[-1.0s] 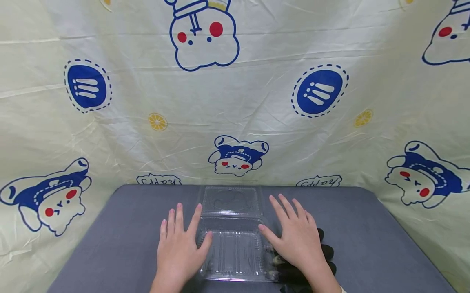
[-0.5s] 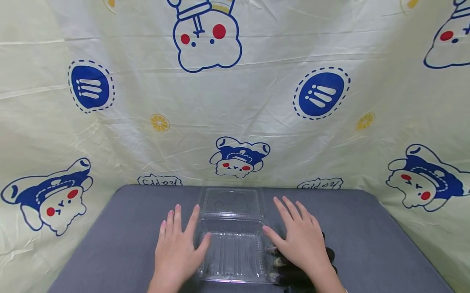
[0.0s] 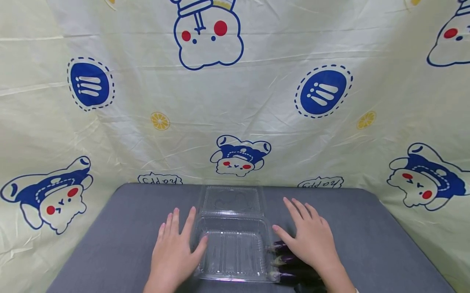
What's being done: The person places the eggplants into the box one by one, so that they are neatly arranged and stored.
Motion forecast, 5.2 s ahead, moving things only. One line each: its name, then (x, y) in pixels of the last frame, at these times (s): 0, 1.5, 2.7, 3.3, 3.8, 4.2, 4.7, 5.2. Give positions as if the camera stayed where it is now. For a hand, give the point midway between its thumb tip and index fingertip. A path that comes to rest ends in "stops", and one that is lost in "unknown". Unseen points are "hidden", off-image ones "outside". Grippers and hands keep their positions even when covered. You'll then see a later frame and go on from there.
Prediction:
purple eggplant: (288, 247) (295, 244) (295, 241) (301, 225) (286, 218) (262, 219) (245, 227) (237, 236)
left hand: (210, 220) (216, 249) stops
right hand: (286, 211) (304, 230) (302, 236) (312, 223) (295, 216) (273, 218) (256, 225) (250, 231)

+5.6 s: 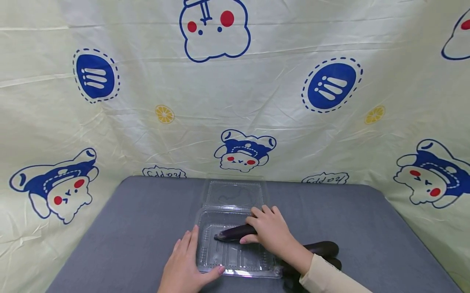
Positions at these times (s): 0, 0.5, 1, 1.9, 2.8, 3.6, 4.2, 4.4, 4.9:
purple eggplant: (316, 248) (316, 248) (316, 248) (316, 248) (316, 248) (316, 248) (316, 248) (316, 248) (300, 251)
right hand: (252, 232) (245, 235) (246, 235) (247, 229) (248, 229) (271, 219) (302, 236) (306, 239) (311, 243)

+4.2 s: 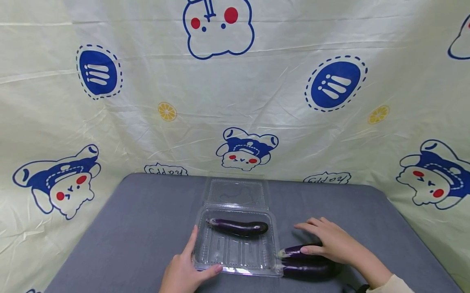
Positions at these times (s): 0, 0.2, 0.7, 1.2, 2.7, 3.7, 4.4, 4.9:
purple eggplant: (303, 251) (303, 251) (305, 250) (303, 243) (297, 210) (241, 228) (235, 240) (235, 241)
right hand: (303, 235) (307, 238) (312, 242) (308, 238) (306, 209) (250, 226) (240, 239) (239, 239)

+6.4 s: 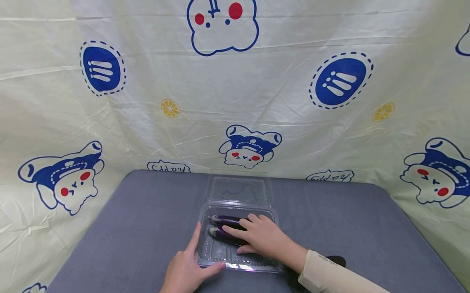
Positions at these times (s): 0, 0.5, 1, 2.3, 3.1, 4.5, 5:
purple eggplant: (307, 267) (307, 267) (307, 267) (307, 268) (312, 254) (259, 234) (245, 241)
right hand: (238, 238) (245, 231) (272, 228) (304, 263) (311, 253) (262, 233) (248, 240)

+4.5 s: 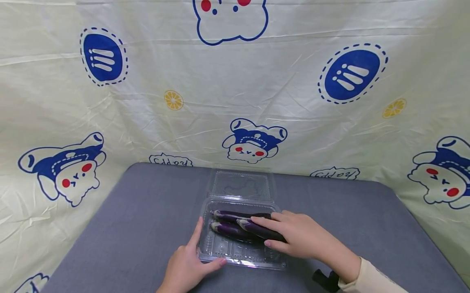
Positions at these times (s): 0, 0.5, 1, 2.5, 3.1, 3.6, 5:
purple eggplant: (264, 232) (249, 239) (245, 247) (238, 246) (238, 247) (238, 247) (243, 249)
left hand: (222, 234) (222, 234) (223, 233) (223, 234) (223, 234) (223, 234) (217, 221)
right hand: (266, 230) (251, 237) (245, 244) (239, 246) (238, 246) (238, 244) (280, 207)

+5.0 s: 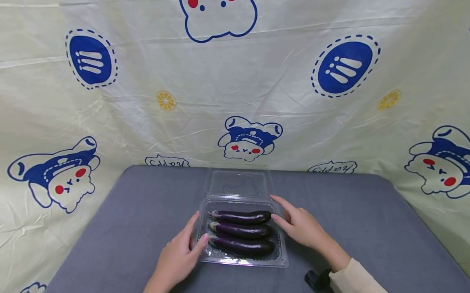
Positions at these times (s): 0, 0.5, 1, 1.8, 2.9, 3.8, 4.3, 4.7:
clear plastic clamshell box: (240, 218) (240, 218) (240, 217) (240, 211) (241, 218) (241, 227) (241, 232) (242, 233)
left hand: (215, 221) (206, 197) (215, 189) (217, 187) (208, 186) (204, 204) (207, 224) (210, 231)
right hand: (278, 204) (282, 192) (280, 191) (279, 185) (286, 191) (295, 210) (293, 225) (290, 232)

